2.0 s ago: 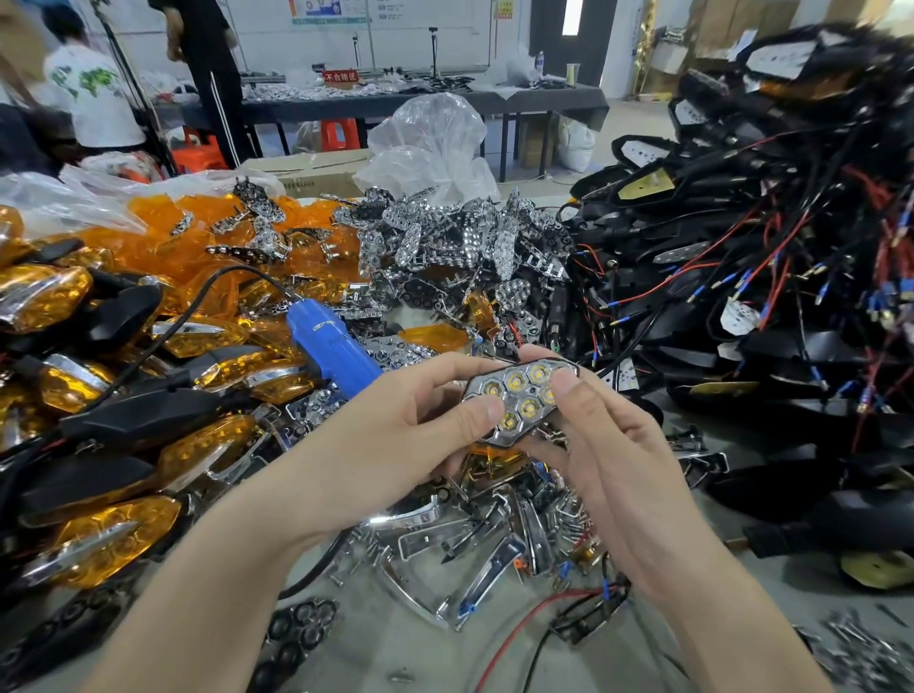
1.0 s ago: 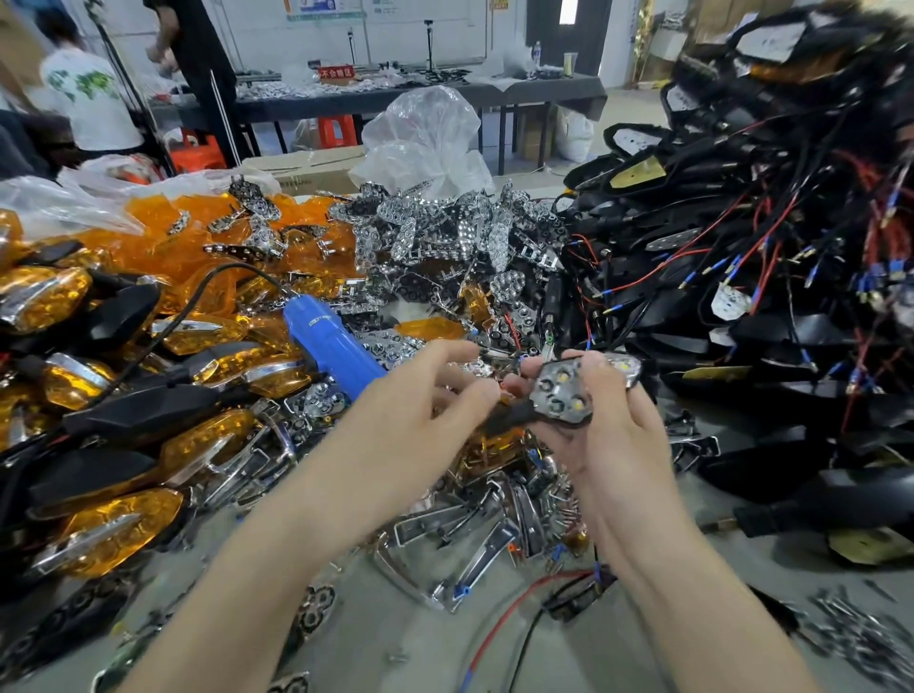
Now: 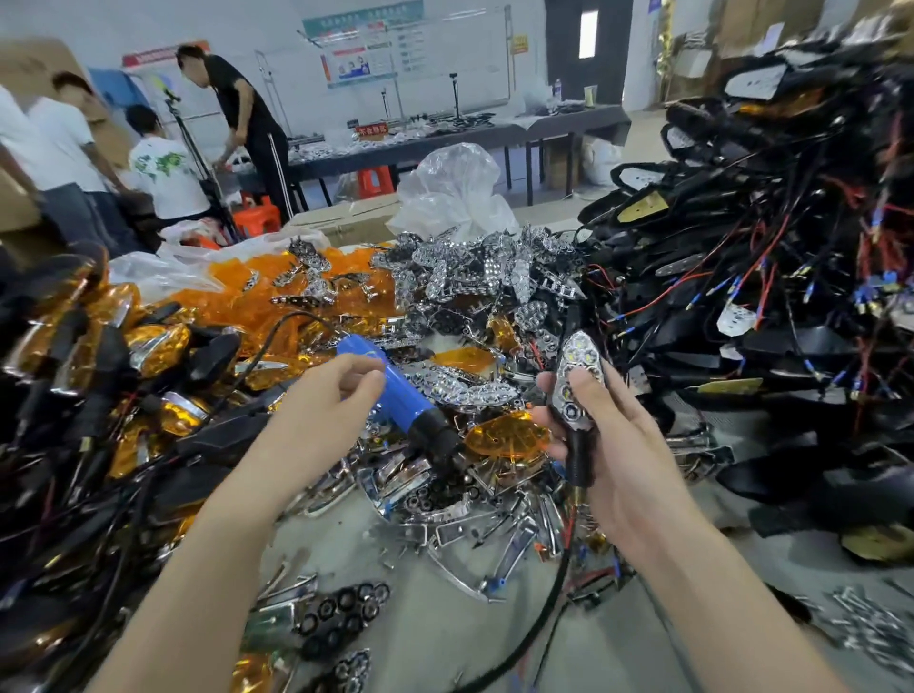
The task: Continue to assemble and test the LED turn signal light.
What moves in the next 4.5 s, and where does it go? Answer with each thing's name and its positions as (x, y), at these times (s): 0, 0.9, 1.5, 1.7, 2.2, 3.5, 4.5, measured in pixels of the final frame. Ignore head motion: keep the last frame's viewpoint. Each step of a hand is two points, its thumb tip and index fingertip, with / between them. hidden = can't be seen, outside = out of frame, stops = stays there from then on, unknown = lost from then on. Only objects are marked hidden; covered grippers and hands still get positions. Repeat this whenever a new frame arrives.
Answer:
black LED turn signal housing with cable: (578, 383) (540, 395) (573, 393) (531, 410) (560, 427) (540, 467) (540, 467)
amber lens cover: (507, 436) (507, 436) (507, 436) (507, 436) (507, 436) (543, 408) (605, 380)
left hand: (379, 370)/(389, 364) (385, 473)/(395, 459) (474, 509)/(483, 477) (363, 500)/(383, 473) (489, 443)/(488, 418) (531, 427)/(518, 420) (493, 412)/(491, 421)
right hand: (571, 373)/(553, 356) (536, 386)/(529, 369) (566, 378)/(563, 370) (526, 392)/(527, 387) (556, 391)/(562, 385) (562, 373)/(550, 361) (600, 382)/(600, 371)

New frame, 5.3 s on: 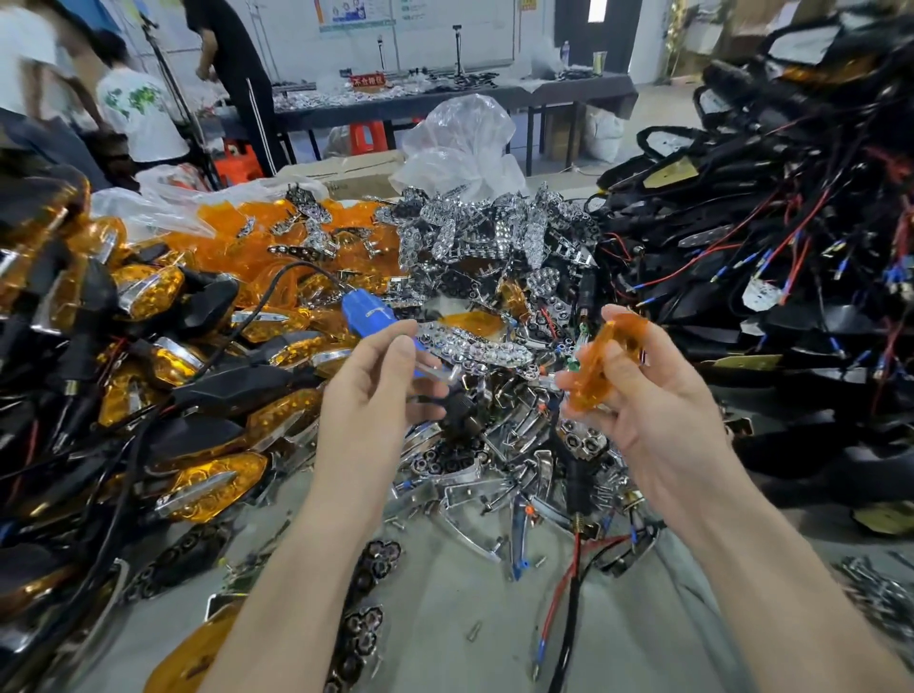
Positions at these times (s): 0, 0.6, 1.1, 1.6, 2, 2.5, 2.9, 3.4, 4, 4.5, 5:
amber lens cover: (606, 363) (578, 406) (563, 413) (539, 392) (515, 363) (506, 367) (504, 381) (513, 374) (519, 385) (528, 409) (518, 425)
chrome trim strip: (436, 373) (491, 416) (503, 423) (499, 382) (499, 399) (506, 405) (504, 410) (493, 394) (498, 404) (508, 431) (498, 447)
left hand: (401, 340)/(419, 325) (486, 363)/(503, 339) (498, 376)/(523, 364) (490, 389)/(504, 369) (504, 401)/(520, 389) (500, 405)/(516, 392) (491, 405)/(507, 397) (490, 403)/(475, 342) (497, 415)/(489, 363) (513, 462)/(494, 414) (513, 471)/(502, 444)
right hand: (606, 347)/(588, 320) (554, 372)/(499, 362) (564, 342)/(512, 401) (533, 391)/(501, 372) (547, 378)/(524, 329) (536, 388)/(511, 349) (506, 415)/(495, 360) (514, 402)/(509, 351) (502, 415)/(505, 365) (511, 440)/(508, 396) (506, 464)/(500, 426)

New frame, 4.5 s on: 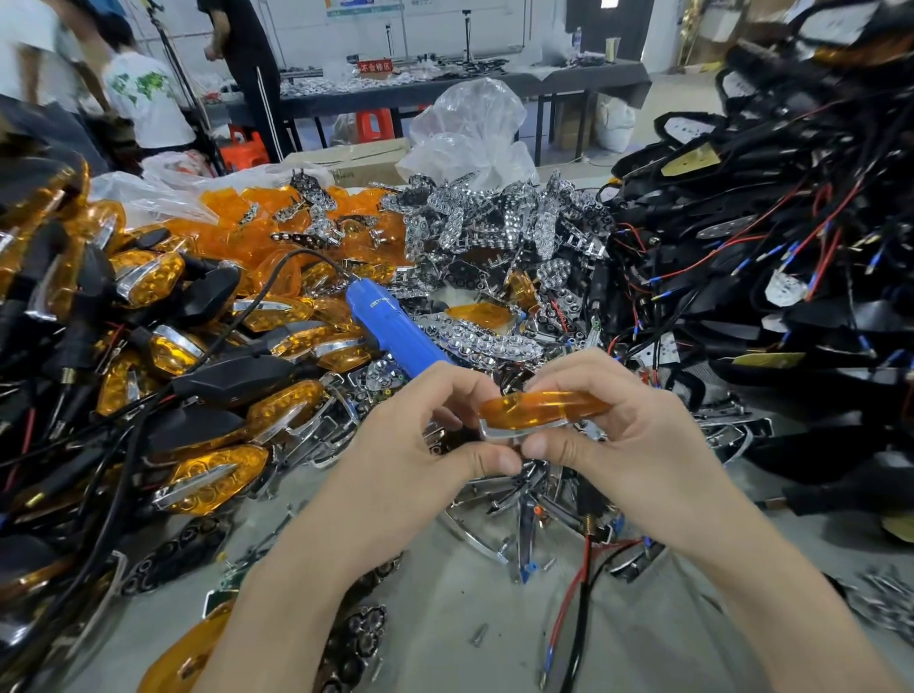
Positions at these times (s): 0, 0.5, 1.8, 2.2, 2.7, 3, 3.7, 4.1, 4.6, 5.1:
black LED turn signal housing with cable: hidden hidden (589, 418) (582, 419) (579, 377) (583, 381) (597, 373) (596, 372) (583, 374) (568, 372)
amber lens cover: (541, 409) (534, 425) (489, 366) (538, 397) (501, 366) (516, 377) (528, 394) (523, 396) (552, 396) (548, 390)
chrome trim strip: (517, 430) (506, 447) (479, 377) (528, 406) (488, 375) (503, 388) (515, 405) (510, 407) (533, 410) (524, 406)
left hand: (521, 462)/(502, 412) (523, 472)/(511, 443) (521, 398)/(510, 369) (574, 426)/(566, 403) (532, 387)/(523, 368) (544, 418)/(521, 356) (557, 436)/(536, 371) (553, 442)/(530, 371) (579, 442)/(570, 366) (572, 445)/(565, 372)
right hand: (520, 440)/(518, 393) (515, 465)/(509, 425) (624, 369)/(612, 378) (578, 405)/(587, 435) (571, 370)/(585, 358) (574, 376)/(567, 357) (584, 372)/(611, 364) (584, 373)/(609, 364) (568, 387)/(585, 369) (575, 375)/(555, 326)

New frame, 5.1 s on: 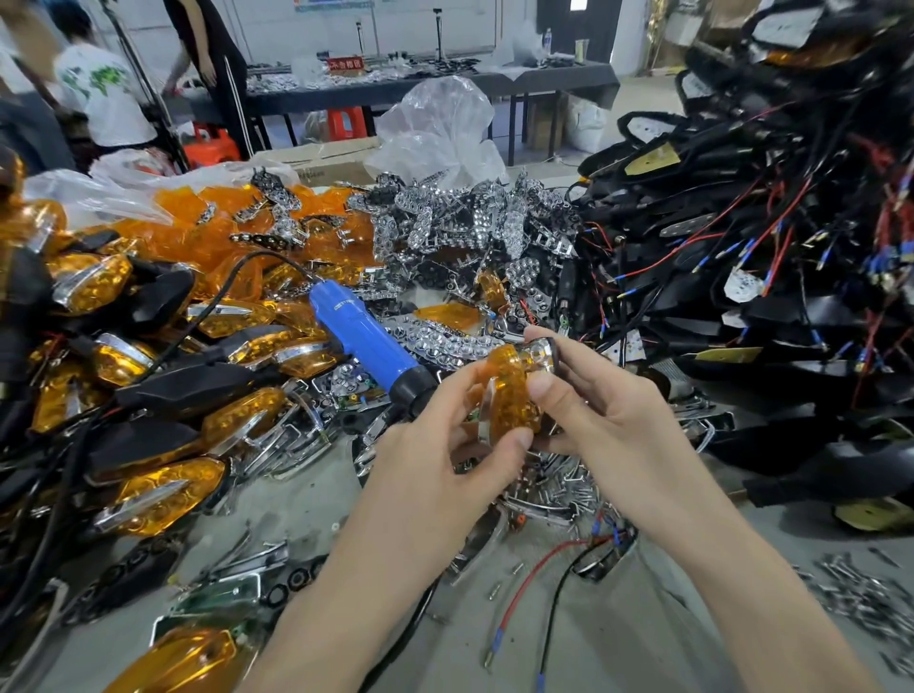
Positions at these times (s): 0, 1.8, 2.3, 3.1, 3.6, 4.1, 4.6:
black LED turn signal housing with cable: (531, 372) (505, 379) (524, 391) (504, 380) (557, 406) (586, 401) (606, 399)
amber lens cover: (511, 391) (531, 380) (552, 388) (523, 389) (554, 437) hidden hidden
chrome trim strip: (487, 409) (535, 406) (557, 406) (531, 406) hidden hidden hidden
left hand: (537, 447)/(528, 372) (506, 388)/(523, 346) (560, 444)/(521, 356) (507, 423)/(490, 372) (540, 459)/(542, 391) (402, 328)/(350, 359) (384, 322)/(370, 340)
right hand: (538, 375)/(517, 325) (560, 360)/(524, 337) (576, 364)/(528, 344) (558, 370)/(516, 358) (534, 363)/(509, 373) (572, 340)/(571, 366) (612, 324)/(592, 368)

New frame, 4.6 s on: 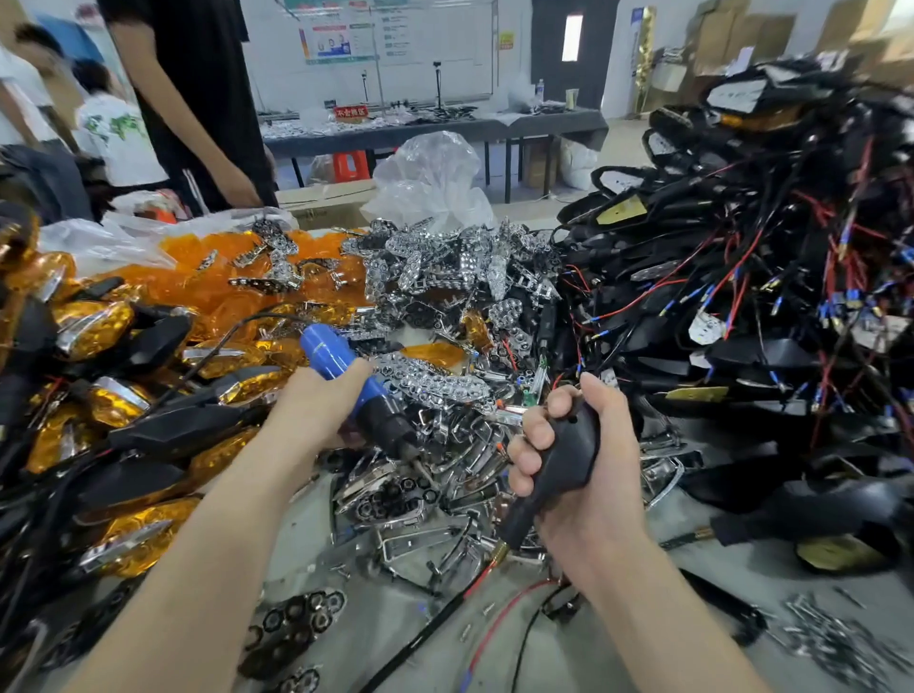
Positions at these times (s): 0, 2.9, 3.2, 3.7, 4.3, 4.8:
black LED turn signal housing with cable: (567, 446) (610, 417) (575, 442) (557, 452) (538, 461) (515, 468)
left hand: (368, 368)/(355, 383) (542, 569)/(528, 554) (513, 550)/(505, 544) (498, 540)/(505, 541) (474, 544)/(490, 536) (453, 468)/(474, 456)
right hand: (571, 375)/(554, 415) (595, 335)/(588, 372) (565, 365)/(555, 401) (546, 374)/(539, 416) (527, 382)/(519, 426) (512, 389)/(496, 433)

